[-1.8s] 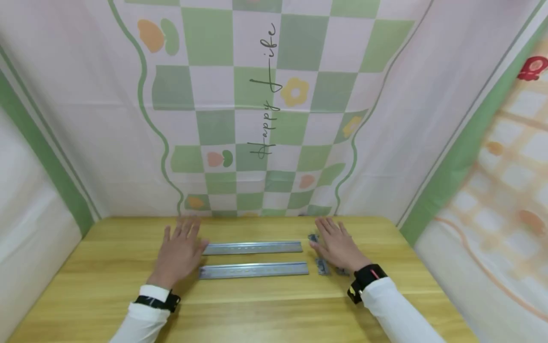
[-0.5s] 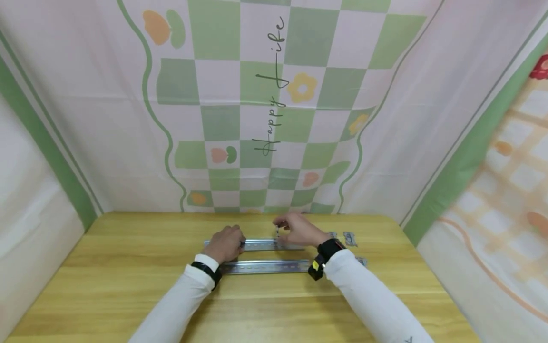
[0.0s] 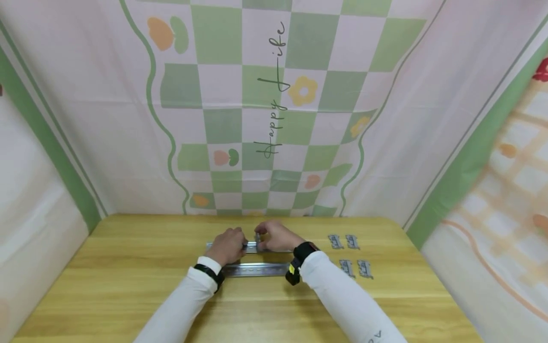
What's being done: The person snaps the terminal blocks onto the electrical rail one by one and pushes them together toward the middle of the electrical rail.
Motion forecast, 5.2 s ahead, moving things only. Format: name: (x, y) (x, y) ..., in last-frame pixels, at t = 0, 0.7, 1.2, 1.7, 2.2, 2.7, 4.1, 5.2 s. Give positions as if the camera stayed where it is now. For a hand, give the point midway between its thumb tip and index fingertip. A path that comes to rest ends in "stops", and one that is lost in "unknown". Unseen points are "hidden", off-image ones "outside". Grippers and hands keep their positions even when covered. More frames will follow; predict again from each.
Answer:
grey terminal block: (335, 241) (335, 241) (335, 241) (335, 241) (336, 241) (334, 240) (271, 241) (258, 243)
right hand: (268, 239) (266, 243) (267, 240) (336, 236) (348, 243) (344, 244) (282, 240) (268, 242)

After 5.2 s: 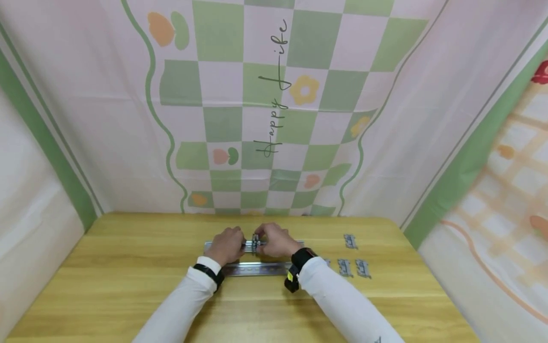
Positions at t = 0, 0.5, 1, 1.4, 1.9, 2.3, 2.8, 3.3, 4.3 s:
grey terminal block: (350, 241) (350, 241) (328, 239) (310, 237) (286, 234) (263, 241) (261, 243) stops
right hand: (267, 242) (270, 241) (353, 236) (357, 240) (296, 235) (273, 240) (269, 242) (269, 243) (273, 249)

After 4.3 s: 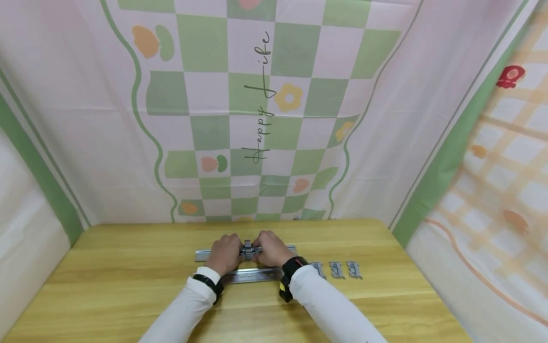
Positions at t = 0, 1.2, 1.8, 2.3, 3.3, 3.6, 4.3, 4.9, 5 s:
grey terminal block: (319, 269) hidden hidden (316, 270) (248, 268) stops
grey terminal block: (337, 270) (337, 270) (337, 270) (337, 270) (337, 270) (337, 270) (337, 270) (314, 267) (310, 267)
left hand: (251, 257) (237, 253) (233, 249) (252, 281) (253, 277) stops
right hand: (265, 254) (293, 252) (297, 247) (330, 274) (259, 268) (256, 267) (257, 269) (316, 266) (335, 270)

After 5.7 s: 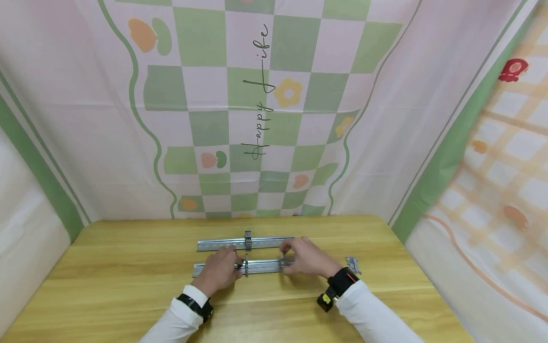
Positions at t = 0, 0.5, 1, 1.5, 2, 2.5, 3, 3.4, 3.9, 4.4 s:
grey terminal block: (283, 260) (249, 261) (249, 264) stops
grey terminal block: (353, 264) (353, 264) (353, 264) (353, 264) (353, 264) (351, 268) (324, 258) (261, 258) (251, 262) (250, 264)
right hand: (293, 262) (259, 259) (260, 263) (260, 265) (311, 261) (363, 270) (333, 260) (273, 257) (261, 265) (261, 265)

